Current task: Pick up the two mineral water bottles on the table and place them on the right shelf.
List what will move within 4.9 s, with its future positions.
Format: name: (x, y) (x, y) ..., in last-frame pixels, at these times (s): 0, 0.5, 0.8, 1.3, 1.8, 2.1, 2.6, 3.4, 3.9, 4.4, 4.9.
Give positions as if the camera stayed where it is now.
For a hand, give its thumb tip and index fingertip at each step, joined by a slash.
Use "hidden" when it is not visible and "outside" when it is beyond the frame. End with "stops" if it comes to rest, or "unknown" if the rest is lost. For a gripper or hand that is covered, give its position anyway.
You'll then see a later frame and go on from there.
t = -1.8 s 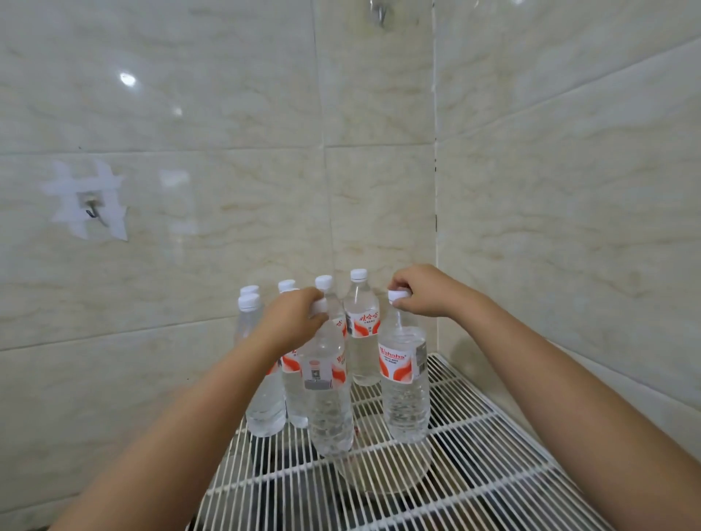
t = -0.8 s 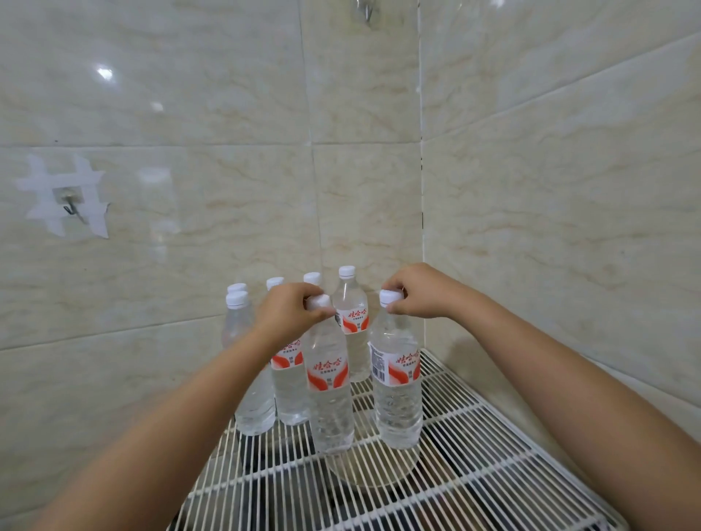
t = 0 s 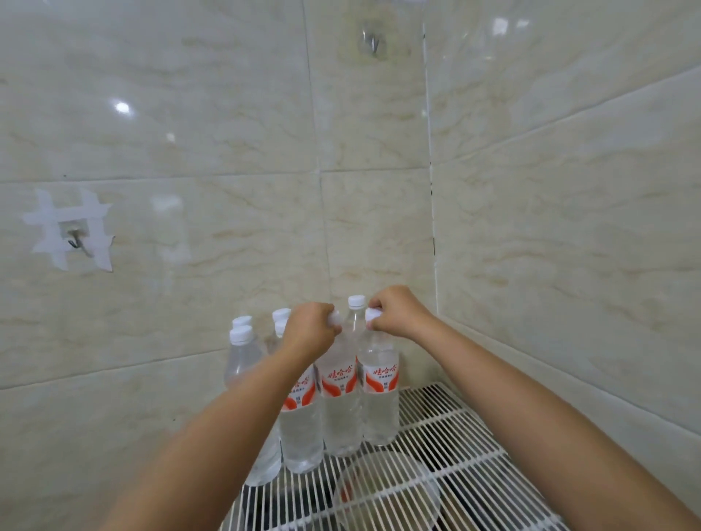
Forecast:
clear water bottle with white cap: (340, 389) (337, 389) (335, 375) stops
clear water bottle with white cap: (379, 381) (373, 379) (369, 367) stops
left hand: (338, 322)/(329, 308) (332, 327)/(326, 318) (293, 335)/(303, 311) outside unknown
right hand: (372, 323)/(378, 330) (360, 317)/(367, 317) (351, 331)/(359, 305) outside unknown

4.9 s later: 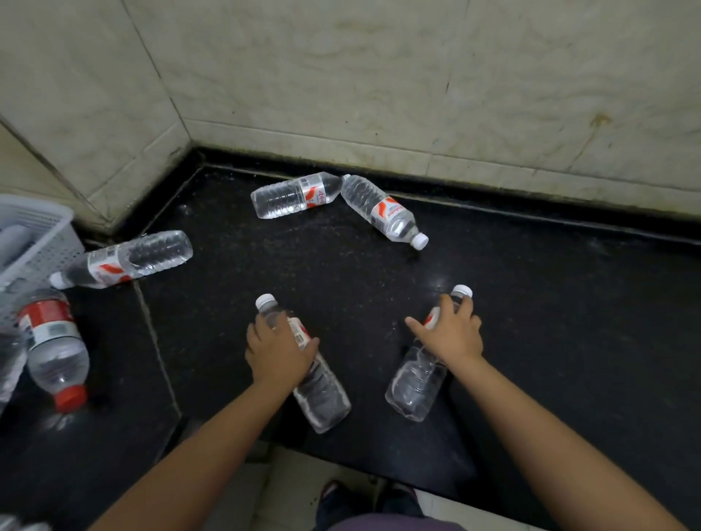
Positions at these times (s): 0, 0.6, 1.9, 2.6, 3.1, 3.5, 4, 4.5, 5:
clear water bottle with white cap: (303, 363) (315, 351) outside hidden outside outside outside outside outside
clear water bottle with white cap: (430, 354) (430, 372) hidden hidden hidden outside outside outside outside
left hand: (314, 337)/(286, 306) (345, 351)/(335, 312) unknown
right hand: (408, 320)/(440, 296) (397, 344)/(414, 304) unknown

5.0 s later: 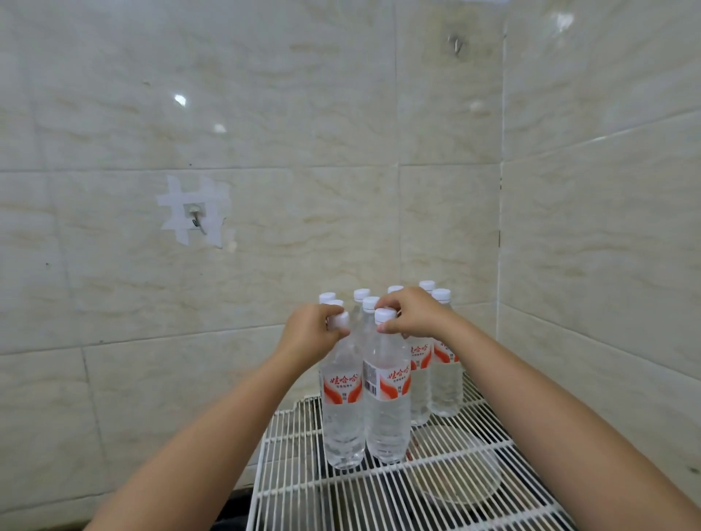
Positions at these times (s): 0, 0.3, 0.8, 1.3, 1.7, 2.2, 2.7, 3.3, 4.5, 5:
left hand: (347, 325)/(340, 306) (354, 321)/(345, 303) (352, 327)/(337, 310) (222, 364)/(226, 327) unknown
right hand: (376, 327)/(372, 314) (378, 322)/(377, 313) (375, 323)/(375, 307) (278, 347)/(293, 319) outside unknown

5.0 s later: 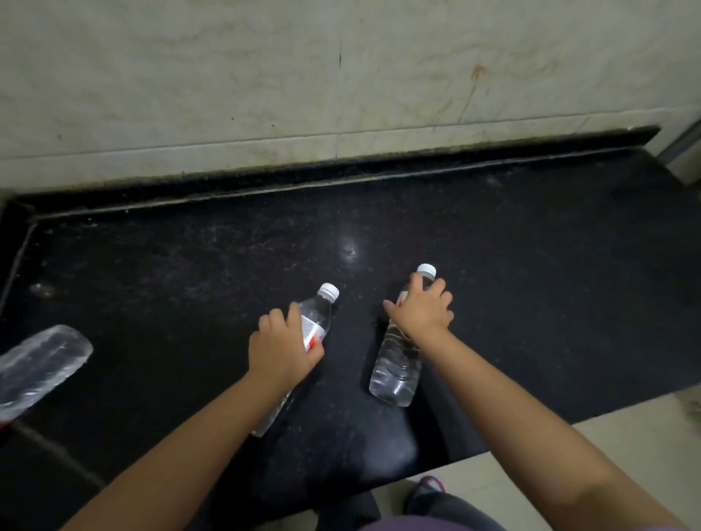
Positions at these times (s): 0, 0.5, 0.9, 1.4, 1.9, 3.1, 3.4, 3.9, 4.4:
clear water bottle with white cap: (296, 356) (312, 344) (581, 270) outside outside outside outside outside outside
clear water bottle with white cap: (404, 337) (440, 344) outside outside outside outside outside outside outside
left hand: (319, 350)/(291, 314) (340, 326)/(308, 287) (618, 282)/(624, 228) outside outside outside outside outside outside
right hand: (386, 303)/(411, 279) (434, 304)/(464, 271) outside outside outside outside outside outside outside

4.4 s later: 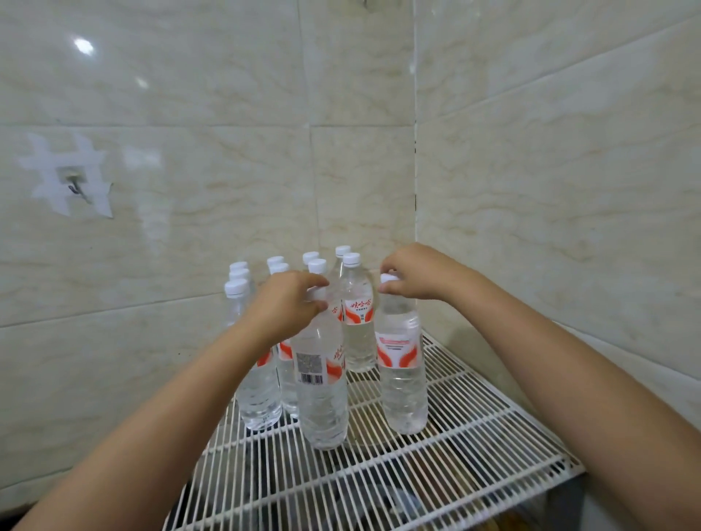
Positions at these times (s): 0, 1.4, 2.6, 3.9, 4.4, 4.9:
clear water bottle with white cap: (320, 370) (344, 346) (334, 334) stops
clear water bottle with white cap: (400, 356) (399, 348) (370, 326) stops
left hand: (326, 297)/(329, 272) (346, 282)/(348, 261) (40, 376)/(20, 343) unknown
right hand: (377, 285)/(388, 283) (378, 282)/(379, 272) (93, 367)/(128, 346) unknown

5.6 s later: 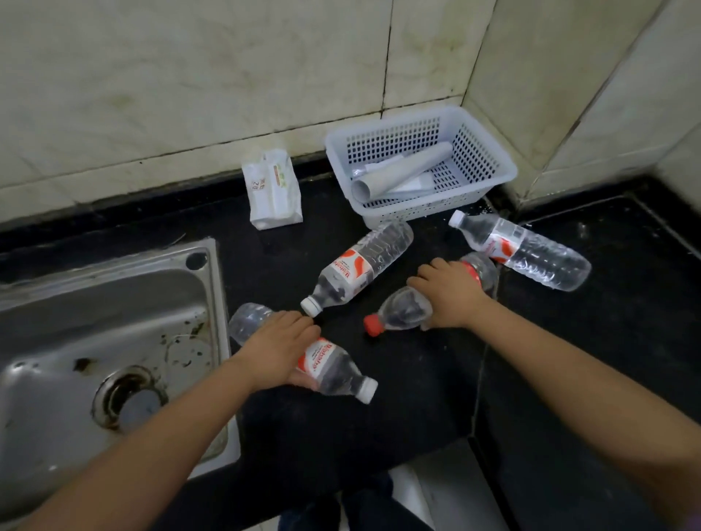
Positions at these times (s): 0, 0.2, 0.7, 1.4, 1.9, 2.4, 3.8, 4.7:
water bottle with red cap: (434, 294) (440, 354) (453, 420) hidden hidden hidden hidden hidden
left hand: (334, 384)/(316, 345) (346, 386)/(334, 327) (325, 403)/(343, 353) unknown
right hand: (418, 323)/(408, 281) (402, 339)/(440, 315) (423, 391)/(476, 365) unknown

